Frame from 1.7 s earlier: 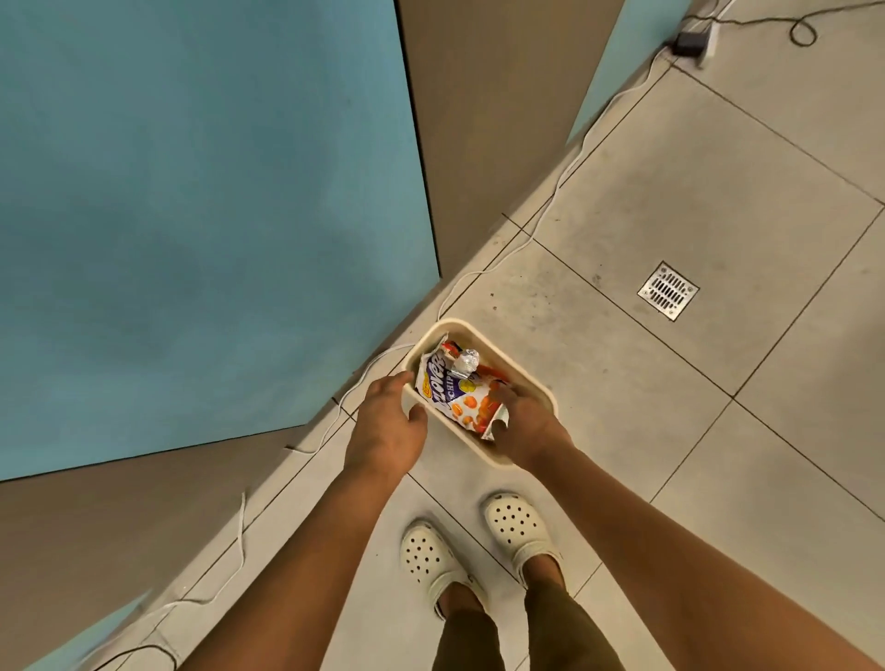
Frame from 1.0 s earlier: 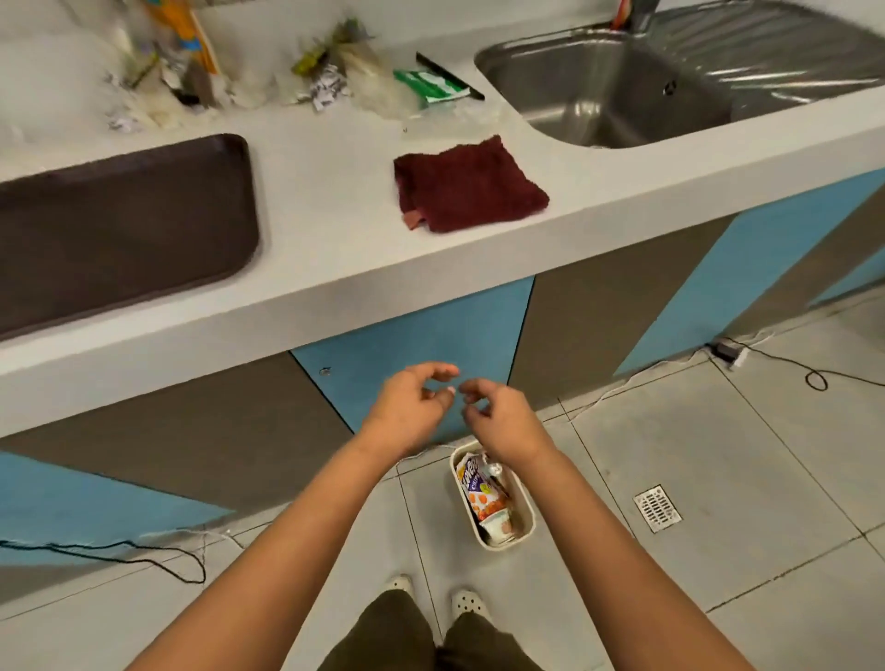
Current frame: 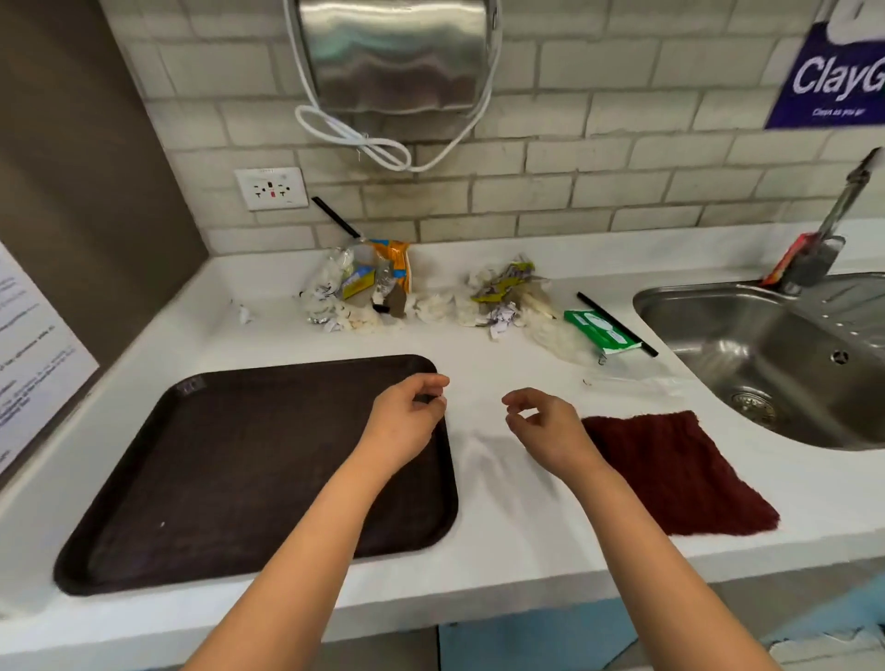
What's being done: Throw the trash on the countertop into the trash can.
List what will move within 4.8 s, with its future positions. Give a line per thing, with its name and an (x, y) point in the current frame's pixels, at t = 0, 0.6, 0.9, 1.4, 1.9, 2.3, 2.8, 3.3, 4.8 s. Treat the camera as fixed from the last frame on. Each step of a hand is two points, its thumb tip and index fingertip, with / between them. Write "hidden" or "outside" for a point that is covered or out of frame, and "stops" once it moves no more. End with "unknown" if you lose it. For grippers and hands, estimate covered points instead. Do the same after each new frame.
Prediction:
small yellow wrapper: (358, 285) (358, 285) (358, 285) (349, 268) (322, 265) (337, 284) (341, 313) (466, 416) outside
brown cardboard piece: (396, 300) (396, 300) (396, 300) (396, 301) (421, 296) (450, 307) (480, 351) (550, 425) outside
left hand: (440, 396)/(448, 379) (363, 318)/(369, 306) (366, 286)/(362, 269) (356, 285)/(359, 268) (318, 278)/(311, 268) (335, 297)/(330, 280) (341, 327)/(335, 311) (451, 440)/(458, 413) outside
right hand: (513, 415)/(501, 406) (456, 342)/(448, 335) (415, 291)/(409, 288) (391, 287)/(394, 280) (436, 295)/(428, 292) (467, 309)/(459, 301) (498, 355)/(488, 347) (587, 445)/(575, 432) outside

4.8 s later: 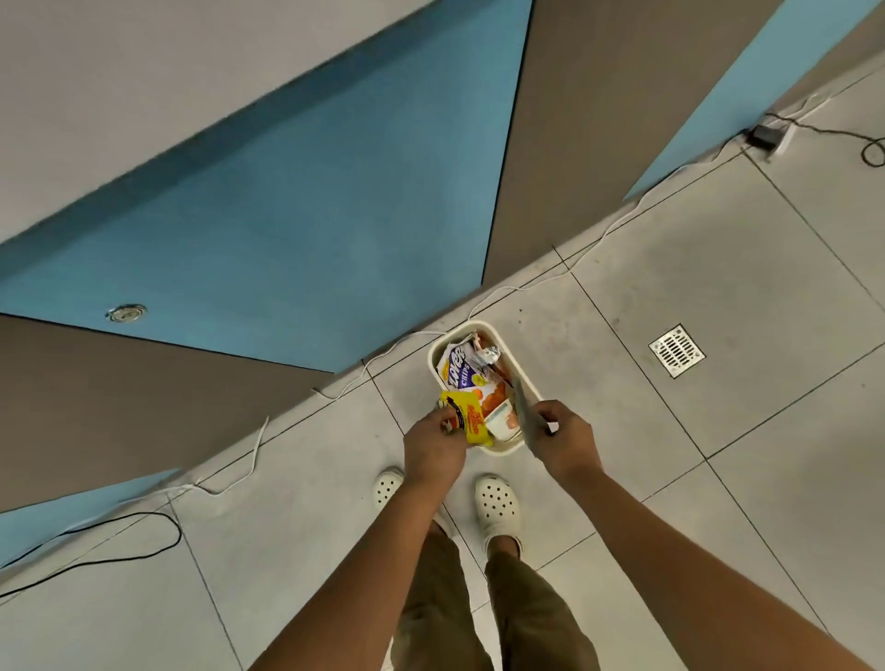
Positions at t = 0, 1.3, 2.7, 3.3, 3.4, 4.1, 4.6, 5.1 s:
small yellow wrapper: (466, 415) (468, 370) stops
left hand: (457, 430)/(462, 413) (268, 368)/(282, 296) outside outside outside unknown
right hand: (529, 419)/(523, 415) (477, 313)/(432, 257) unknown

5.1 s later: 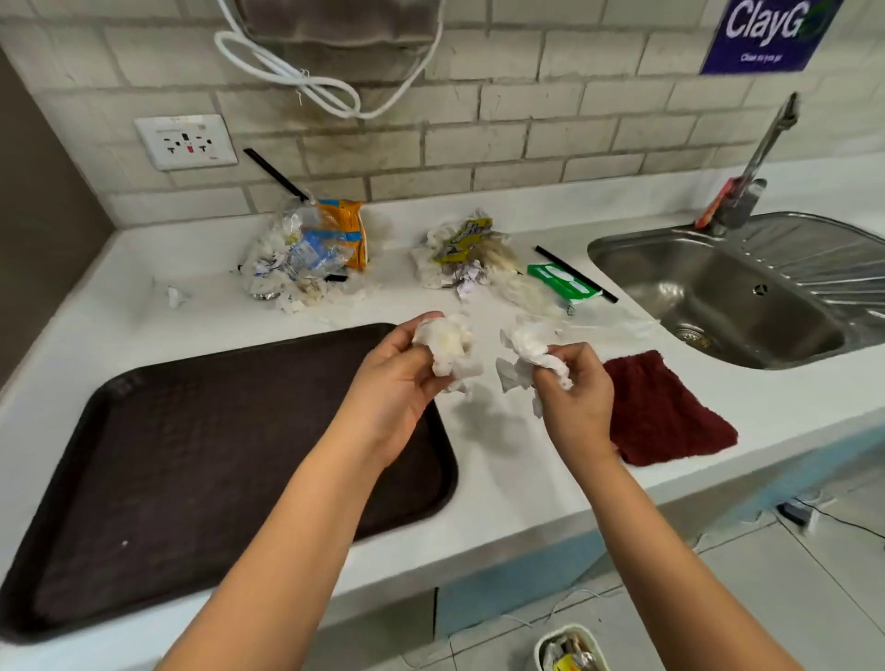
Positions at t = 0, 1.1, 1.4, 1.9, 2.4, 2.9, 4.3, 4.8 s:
crumpled white tissue ball: (445, 344) outside outside outside outside outside hidden hidden
crumpled white tissue: (534, 353) outside outside outside outside outside hidden hidden
left hand: (441, 356)/(452, 320) outside outside outside outside outside (326, 372)/(331, 348) (261, 316)/(264, 301)
right hand: (542, 373)/(552, 370) outside outside outside outside outside (427, 370)/(415, 365) (388, 322)/(379, 313)

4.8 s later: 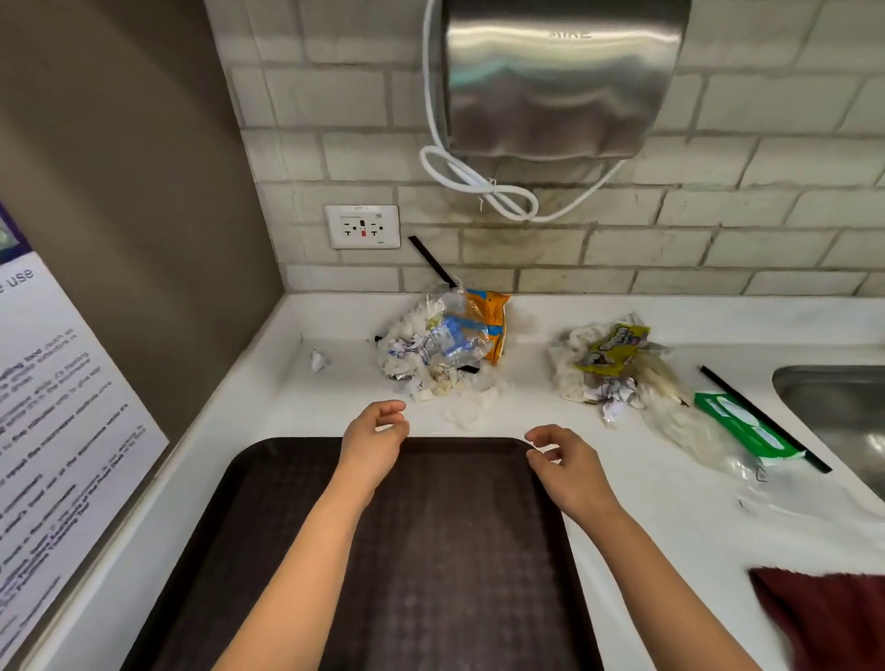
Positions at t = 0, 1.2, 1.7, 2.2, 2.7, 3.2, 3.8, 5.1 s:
white tissue with printed paper scrap: (405, 343) (398, 345) (375, 337) (440, 398) (633, 561) outside outside outside
clear plastic bag: (454, 329) (466, 325) (502, 346) (573, 390) (793, 527) outside outside outside
left hand: (399, 418)/(404, 401) (383, 363)/(374, 344) (359, 337)/(353, 316) (427, 393)/(427, 362) (639, 559)/(656, 536) outside outside outside
right hand: (529, 449)/(521, 436) (485, 351)/(487, 351) (517, 381)/(519, 380) (592, 444)/(595, 435) (823, 594)/(850, 596) outside outside outside

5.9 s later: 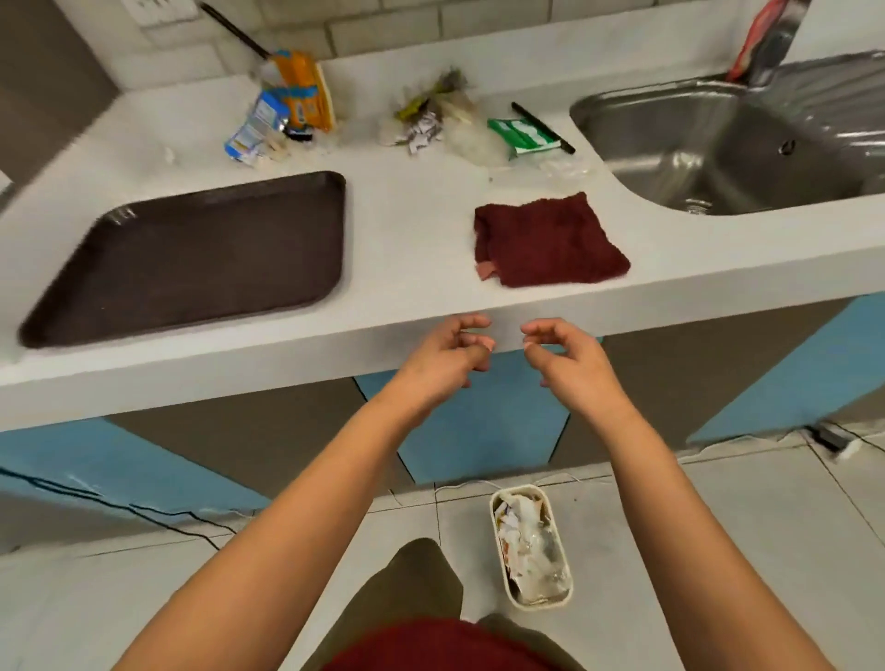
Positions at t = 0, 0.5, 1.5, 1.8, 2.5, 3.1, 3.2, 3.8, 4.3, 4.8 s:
blue snack wrapper: (257, 127) (257, 127) (257, 127) (257, 126) (265, 141) (218, 128) (214, 129) (235, 149) (235, 142) (262, 149)
crumpled white paper and foil: hidden hidden (261, 163) (261, 163) (262, 158) (261, 143) (261, 123) (299, 162) (321, 148) (333, 120)
left hand: (487, 352)/(495, 327) (287, 250)/(297, 225) (182, 164)/(188, 152) (217, 140)/(225, 136) (225, 140)/(223, 130) (175, 121)/(186, 118) (172, 122)/(182, 119) (193, 135)/(203, 139) (196, 137)/(207, 132) (223, 155)/(219, 137)
right hand: (526, 348)/(519, 330) (368, 240)/(358, 230) (294, 172)/(288, 165) (275, 153)/(271, 151) (277, 157)/(269, 150) (282, 139)/(274, 134) (281, 124)/(272, 115) (289, 172)/(303, 162) (338, 148)/(328, 144) (347, 136)/(330, 117)

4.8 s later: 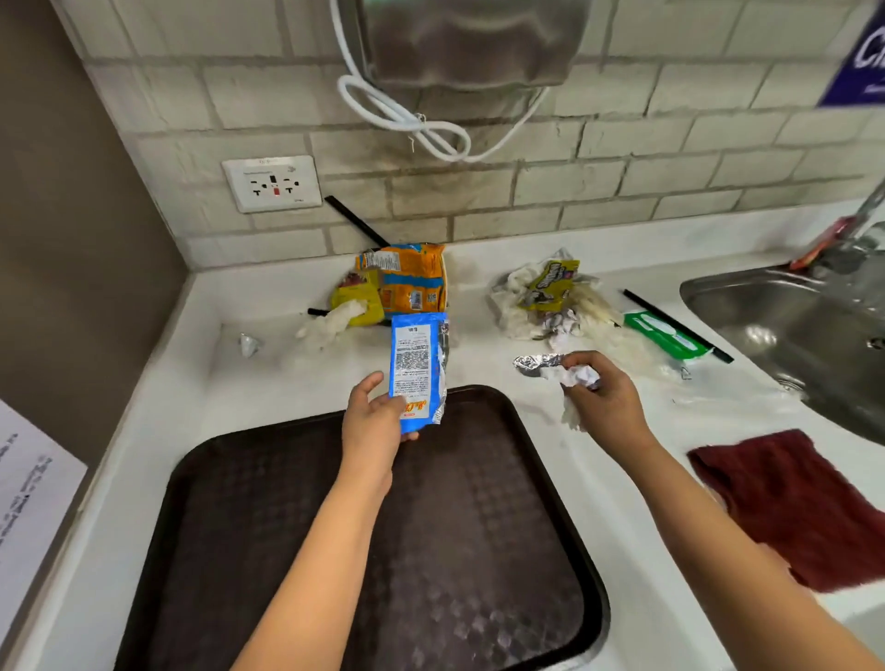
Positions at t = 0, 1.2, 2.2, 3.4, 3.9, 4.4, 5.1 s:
blue snack wrapper: (416, 371) outside outside outside stops
crumpled white paper and foil: (559, 371) outside outside hidden hidden hidden hidden
left hand: (398, 401)/(386, 373) outside outside outside outside outside outside
right hand: (569, 387)/(560, 371) outside outside outside outside outside outside

